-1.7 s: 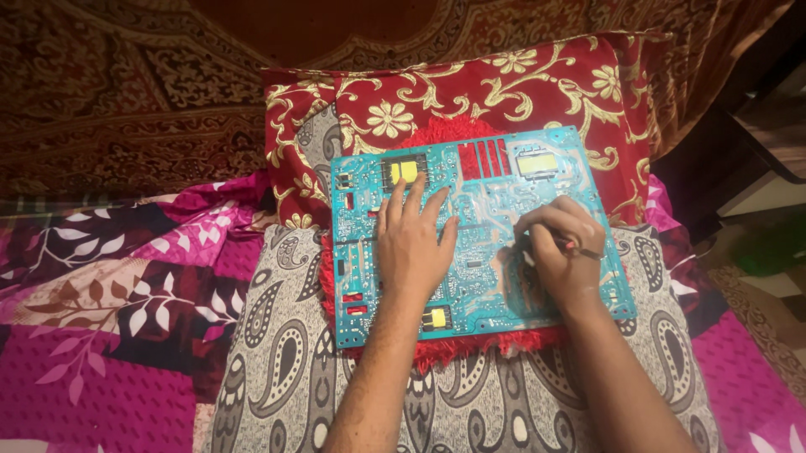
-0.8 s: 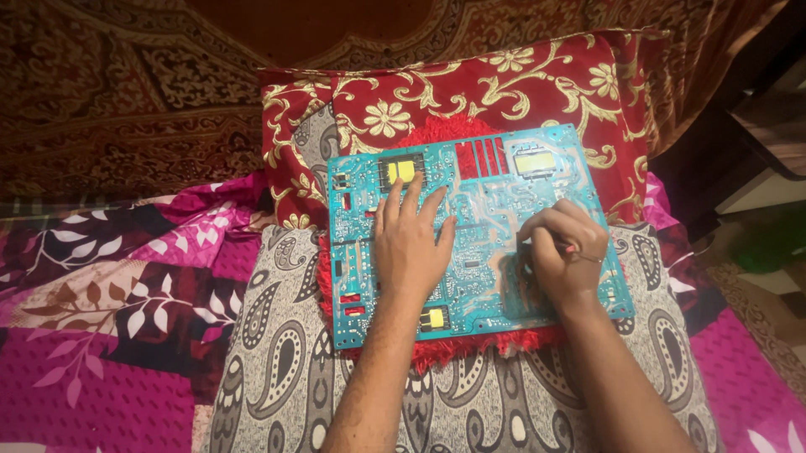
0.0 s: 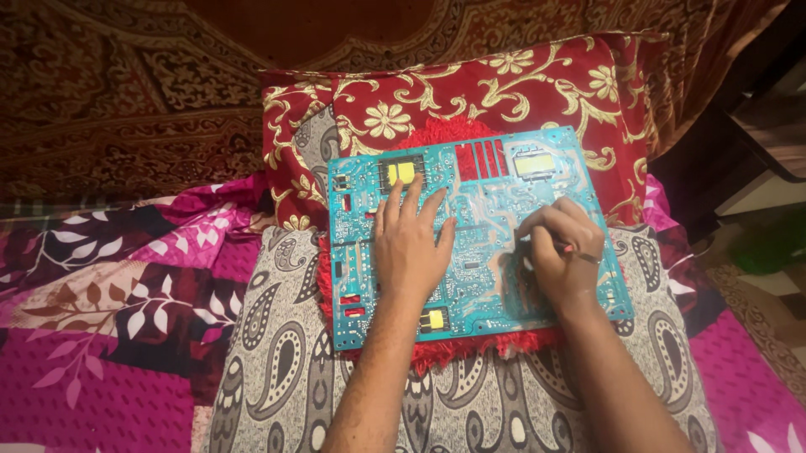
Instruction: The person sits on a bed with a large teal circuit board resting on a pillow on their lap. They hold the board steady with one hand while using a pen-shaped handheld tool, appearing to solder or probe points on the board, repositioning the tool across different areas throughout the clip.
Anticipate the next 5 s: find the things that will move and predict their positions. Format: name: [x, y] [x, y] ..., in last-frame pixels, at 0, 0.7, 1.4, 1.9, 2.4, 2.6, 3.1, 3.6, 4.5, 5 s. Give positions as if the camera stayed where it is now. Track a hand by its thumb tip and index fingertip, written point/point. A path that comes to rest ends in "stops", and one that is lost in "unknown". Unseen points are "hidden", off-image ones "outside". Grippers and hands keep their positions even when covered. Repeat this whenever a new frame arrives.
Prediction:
red and black pen-shaped tool: [563, 248] [564, 248] [564, 250] [563, 246] [562, 249] [563, 248] [562, 248] [561, 250] [561, 254] [565, 273]
right hand: [542, 230]/[526, 232] [543, 228]/[530, 233] [544, 229]/[532, 235] [545, 231]/[531, 235] [543, 230]/[530, 235] [545, 230]/[531, 235] [543, 230]/[528, 233] [543, 232]/[529, 238] [541, 236]/[529, 243] [540, 248]/[527, 245]

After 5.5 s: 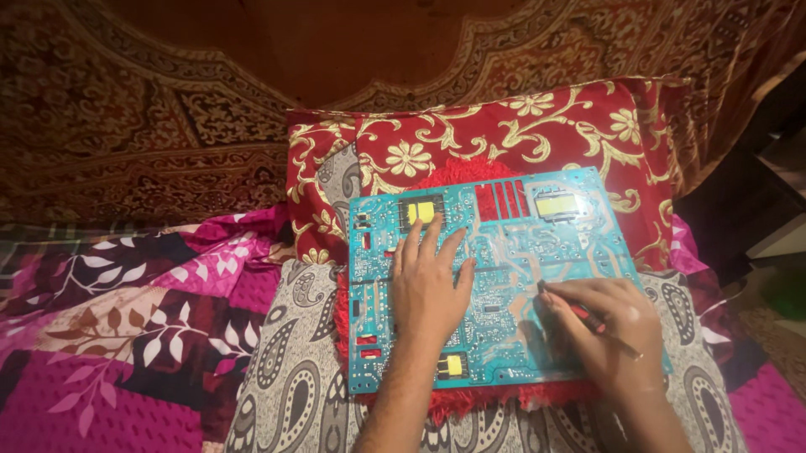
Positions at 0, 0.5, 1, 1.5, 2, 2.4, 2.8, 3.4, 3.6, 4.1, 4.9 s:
red and black pen-shaped tool: [584, 316] [582, 328] [567, 306] [568, 307] [565, 303] [572, 308] [571, 309] [574, 312] [570, 302] [570, 312] [570, 313]
right hand: [551, 304]/[552, 288] [554, 303]/[556, 294] [537, 292]/[538, 281] [543, 290]/[539, 274] [536, 286]/[535, 272] [544, 292]/[540, 281] [543, 290]/[541, 276] [544, 292]/[543, 279] [541, 287]/[541, 272] [541, 293]/[539, 281] [540, 298]/[539, 282]

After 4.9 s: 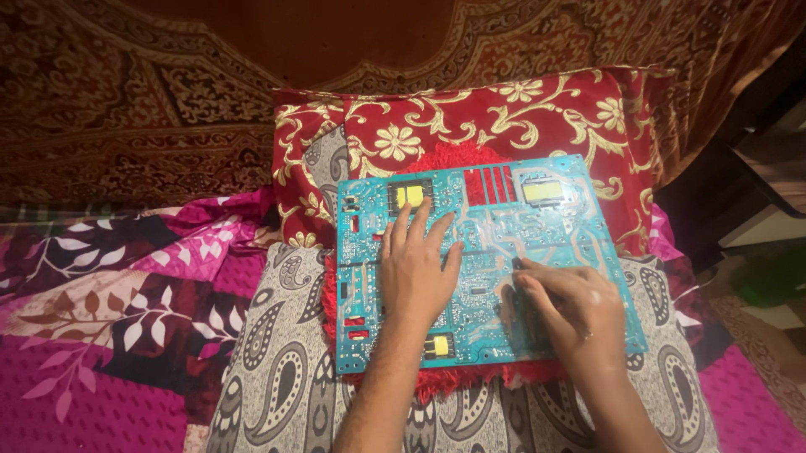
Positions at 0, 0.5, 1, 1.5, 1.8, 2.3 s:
red and black pen-shaped tool: [553, 297] [562, 289] [571, 282] [570, 284] [557, 281] [569, 278]
right hand: [524, 282]/[523, 267] [534, 279]/[529, 261] [543, 278]/[538, 259] [537, 278]/[532, 262] [527, 275]/[522, 259] [539, 267]/[536, 249]

